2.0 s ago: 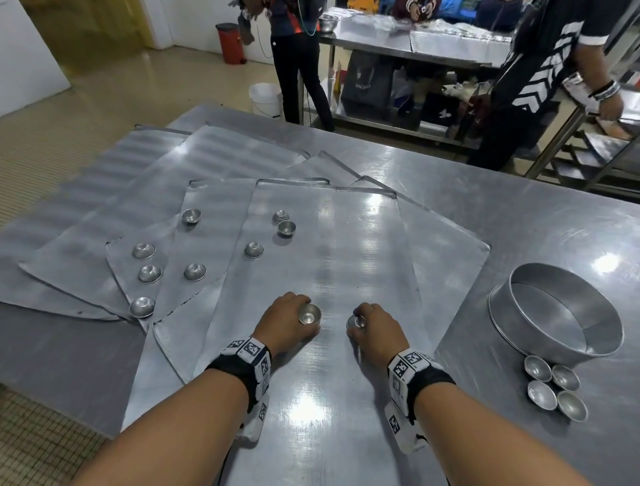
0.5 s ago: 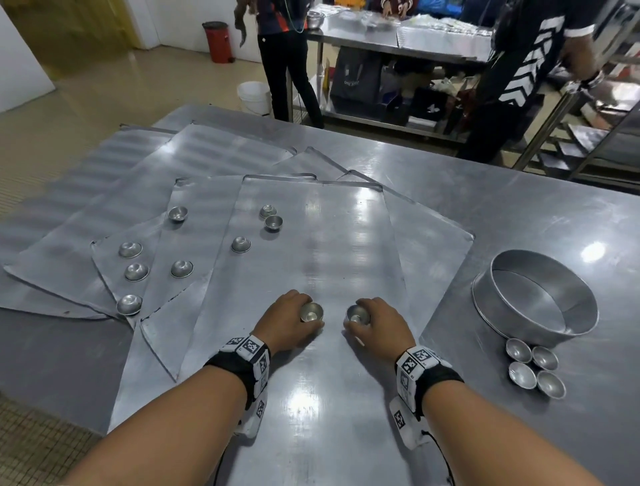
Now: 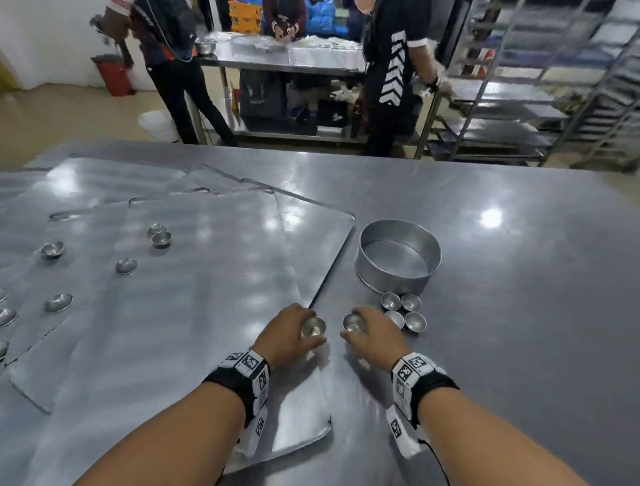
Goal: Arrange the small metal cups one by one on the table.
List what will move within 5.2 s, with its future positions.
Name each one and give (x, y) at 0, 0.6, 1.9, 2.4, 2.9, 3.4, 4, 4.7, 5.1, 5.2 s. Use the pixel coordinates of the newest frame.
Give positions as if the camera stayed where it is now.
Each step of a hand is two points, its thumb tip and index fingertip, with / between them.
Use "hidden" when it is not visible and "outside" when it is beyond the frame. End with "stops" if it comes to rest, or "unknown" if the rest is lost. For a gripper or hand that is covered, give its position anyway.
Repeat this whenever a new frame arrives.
small metal cup: (313, 327) (388, 353) (396, 341) stops
small metal cup: (354, 324) (428, 358) (420, 344) stops
small metal cup: (126, 266) (126, 266) (126, 266) (126, 266) (126, 266) (126, 266) (127, 263) (158, 281) (263, 310) (292, 318)
small metal cup: (161, 240) (161, 240) (161, 240) (161, 240) (161, 240) (161, 240) (159, 238) (200, 277) (303, 310) (331, 318)
left hand: (326, 336)/(319, 321) (397, 361)/(387, 334) (405, 355)/(392, 335) (396, 336)/(380, 317) (247, 304)/(237, 301) (115, 284)/(107, 276) (134, 266)/(130, 258) (170, 287)/(165, 276) (274, 318)/(260, 321) (303, 329)/(288, 328)
right hand: (342, 330)/(351, 314) (420, 366)/(426, 343) (416, 356)/(418, 339) (415, 322)/(417, 315) (272, 288)/(277, 282) (163, 257)/(174, 248) (148, 247)/(157, 232) (192, 283)/(199, 274) (293, 319)/(301, 300) (318, 328)/(327, 307)

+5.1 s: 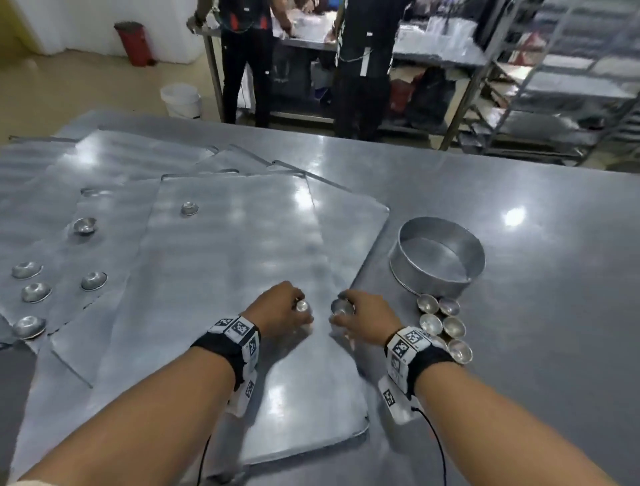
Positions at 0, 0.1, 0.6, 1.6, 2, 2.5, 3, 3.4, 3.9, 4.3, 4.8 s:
small metal cup: (302, 306) (331, 316) (420, 361) (427, 377) (421, 378) (431, 374) (438, 372) (438, 372) hidden hidden hidden
small metal cup: (341, 308) (371, 319) (463, 368) (464, 386) (463, 384) (467, 382) (466, 378) (469, 378) hidden hidden hidden
left hand: (312, 315)/(297, 317) (343, 328)/(327, 326) (437, 379)/(419, 363) (436, 390)/(424, 369) (435, 394)/(418, 358) (440, 388)/(426, 375) (449, 386)/(439, 373) (449, 389)/(433, 368) (374, 332)/(355, 322) (162, 317)/(153, 320) (27, 330)/(19, 316)
right hand: (331, 317)/(339, 297) (358, 329)/(366, 306) (452, 381)/(456, 358) (456, 397)/(461, 370) (454, 397)/(459, 364) (465, 394)/(469, 376) (464, 390)/(468, 374) (467, 386)/(473, 367) (379, 306)/(382, 300) (180, 303)/(192, 296) (73, 286)/(84, 272)

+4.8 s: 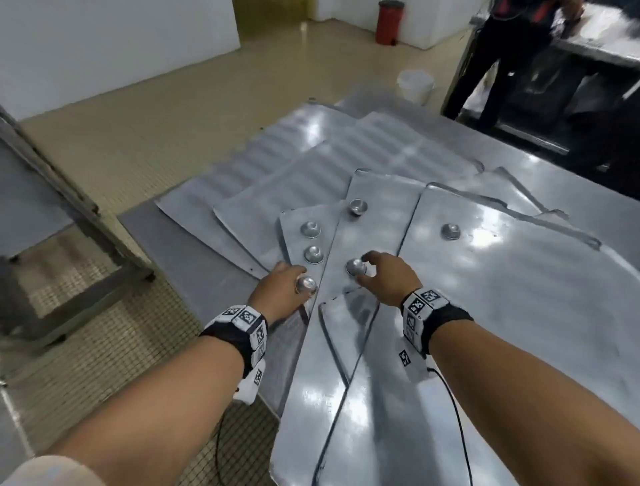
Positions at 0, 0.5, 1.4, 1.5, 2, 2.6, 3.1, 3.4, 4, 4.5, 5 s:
small metal cup: (306, 285) (310, 279) (362, 300) (362, 301) (359, 302) (355, 302) (449, 346) (583, 460) outside outside outside
small metal cup: (356, 268) (357, 267) (407, 311) (407, 312) (406, 314) (408, 322) (497, 376) outside outside outside outside
left hand: (311, 292)/(305, 273) (314, 287)/(308, 273) (367, 313)/(362, 296) (367, 312)/(363, 295) (367, 312)/(363, 296) (365, 318)/(359, 292) (462, 372)/(455, 333) outside/(584, 458) outside outside outside
right hand: (359, 276)/(364, 262) (358, 272)/(359, 264) (398, 321)/(406, 300) (399, 323)/(408, 301) (395, 323)/(407, 302) (398, 331)/(409, 318) (487, 391)/(497, 372) outside/(639, 480) outside outside outside

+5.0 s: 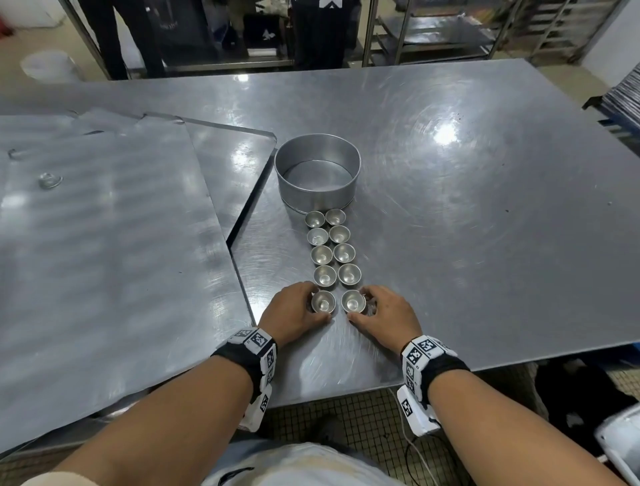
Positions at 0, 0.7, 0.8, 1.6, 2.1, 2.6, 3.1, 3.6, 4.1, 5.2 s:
small metal cup: outside outside outside outside outside outside outside outside outside (275, 296)
small metal cup: outside outside outside outside outside outside outside outside outside (326, 295)
left hand: (332, 316)/(318, 302) (334, 310)/(323, 293) (334, 310)/(323, 293) (151, 255)/(143, 254) outside outside outside outside outside (283, 309)/(280, 296)
right hand: (349, 313)/(360, 293) (350, 308)/(356, 293) (349, 308)/(356, 291) (167, 247)/(186, 240) outside outside outside outside outside (311, 308)/(319, 276)

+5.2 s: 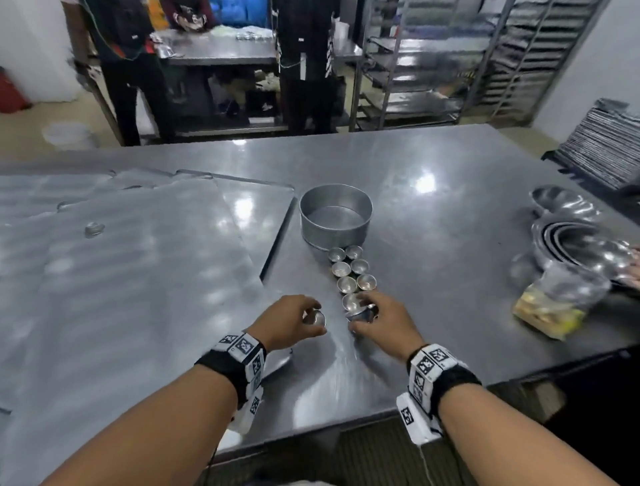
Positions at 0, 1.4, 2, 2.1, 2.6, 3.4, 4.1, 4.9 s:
small metal cup: (314, 319) (332, 356) (343, 365) (347, 363) (360, 354) (361, 346) (362, 345) hidden
small metal cup: (361, 314) (377, 366) (383, 366) (388, 364) (399, 353) (396, 343) (395, 342) hidden
left hand: (325, 328)/(320, 317) (340, 365)/(330, 345) (360, 377)/(346, 358) (362, 374)/(350, 352) (370, 368)/(351, 346) (369, 356)/(350, 343) (370, 354)/(349, 335) (97, 293)/(90, 294)
right hand: (349, 326)/(352, 298) (368, 380)/(372, 345) (372, 380)/(369, 347) (377, 376)/(375, 343) (397, 366)/(399, 339) (396, 353)/(396, 336) (392, 345)/(394, 329) (142, 266)/(152, 260)

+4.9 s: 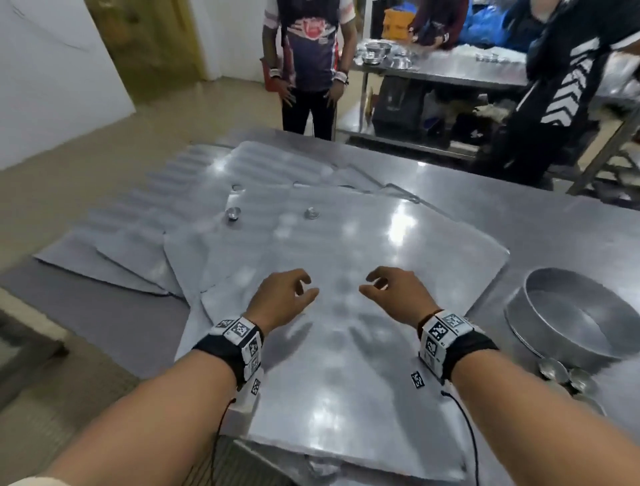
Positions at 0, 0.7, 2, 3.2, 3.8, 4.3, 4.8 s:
small metal cup: (233, 213) (236, 213) (294, 285) (372, 354) outside outside outside
small metal cup: (311, 213) (311, 213) (331, 277) (421, 372) outside outside outside
left hand: (318, 290)/(310, 285) (241, 224)/(233, 204) (302, 291)/(297, 278) (385, 372)/(376, 355) outside outside outside
right hand: (362, 286)/(368, 281) (308, 217)/(315, 207) (326, 281)/(332, 275) (408, 378)/(418, 355) outside outside outside

